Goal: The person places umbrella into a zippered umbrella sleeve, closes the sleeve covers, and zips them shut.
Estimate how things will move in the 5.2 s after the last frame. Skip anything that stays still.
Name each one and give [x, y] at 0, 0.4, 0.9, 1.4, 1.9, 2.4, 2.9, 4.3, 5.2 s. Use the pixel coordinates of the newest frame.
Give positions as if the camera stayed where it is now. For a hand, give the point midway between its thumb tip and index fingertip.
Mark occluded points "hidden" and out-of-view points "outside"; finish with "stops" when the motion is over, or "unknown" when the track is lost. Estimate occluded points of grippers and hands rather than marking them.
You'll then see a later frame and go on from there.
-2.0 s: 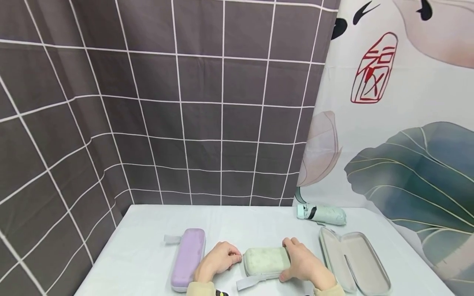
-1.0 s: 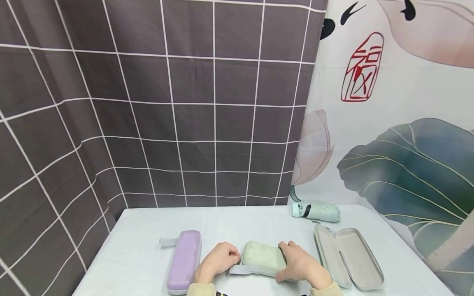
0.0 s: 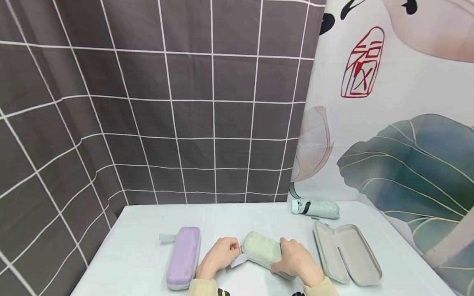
left hand: [240, 254] [241, 252] [239, 252] [241, 248] [246, 245] [251, 247] [253, 250] [300, 236] [330, 246]
right hand: [279, 259] [278, 259] [274, 259] [269, 260] [268, 258] [266, 254] [266, 254] [306, 205] [316, 199]

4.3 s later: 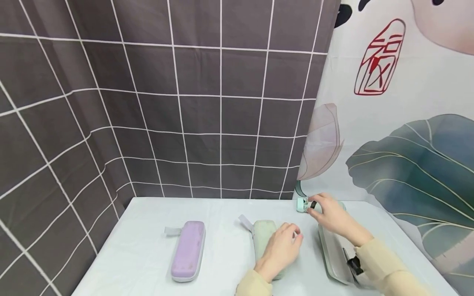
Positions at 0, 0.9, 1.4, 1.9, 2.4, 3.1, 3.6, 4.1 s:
mint green folded umbrella: [320, 207] [321, 208] [320, 208] [320, 210] [321, 207] [346, 201] [349, 236] [361, 257]
left hand: [305, 236] [335, 247] [326, 250] [324, 257] stops
right hand: [312, 206] [322, 199] [320, 205] [322, 210] [323, 208] [344, 195] [349, 227] [361, 246]

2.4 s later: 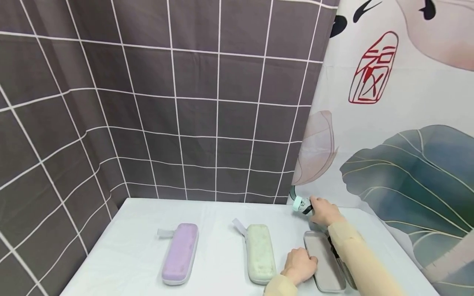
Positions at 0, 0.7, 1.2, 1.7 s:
mint green folded umbrella: [315, 212] [339, 206] [341, 241] [352, 263]
right hand: [317, 213] [337, 201] [341, 232] [353, 252]

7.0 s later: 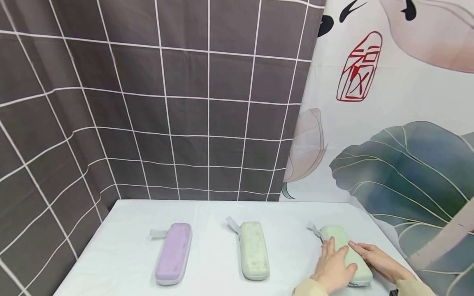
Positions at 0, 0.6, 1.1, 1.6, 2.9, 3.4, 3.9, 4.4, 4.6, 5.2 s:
pale green zippered umbrella case: [346, 255] [346, 255] [346, 255] [345, 255] [343, 255] [339, 255] [337, 255] [334, 257] stops
left hand: [358, 257] [341, 251] unknown
right hand: [355, 247] [354, 250] [352, 244] [346, 241] [348, 252] [344, 254] [344, 259] [340, 260] [338, 259] [336, 257]

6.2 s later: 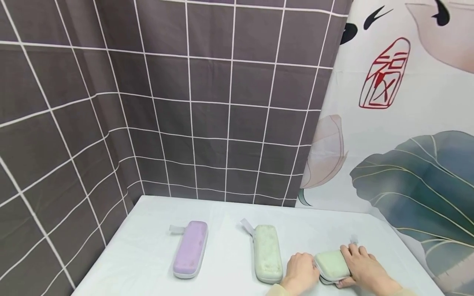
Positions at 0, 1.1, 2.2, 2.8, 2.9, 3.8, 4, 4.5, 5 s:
left hand: [316, 273] [320, 275] [323, 274] [318, 264] [317, 262] [334, 275] [335, 276] [331, 273] [329, 274]
right hand: [343, 271] [340, 270] [348, 269] [348, 270] [347, 268] [343, 264] [347, 259] [341, 258] [345, 266]

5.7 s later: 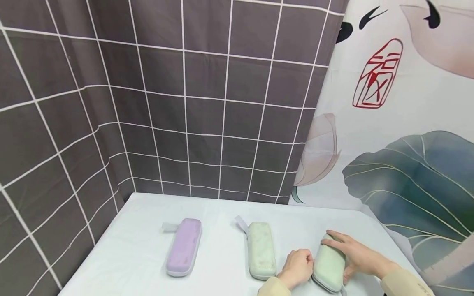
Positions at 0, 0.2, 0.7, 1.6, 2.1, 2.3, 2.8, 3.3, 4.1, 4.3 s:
pale green zippered umbrella case: [330, 263] [329, 263] [328, 261] [328, 260] [326, 257] [325, 256] [324, 252] [324, 252] [326, 248] [326, 247]
left hand: [317, 266] [317, 266] [310, 268] [308, 267] [303, 260] [302, 256] [301, 253] [299, 248] [302, 242] [303, 241]

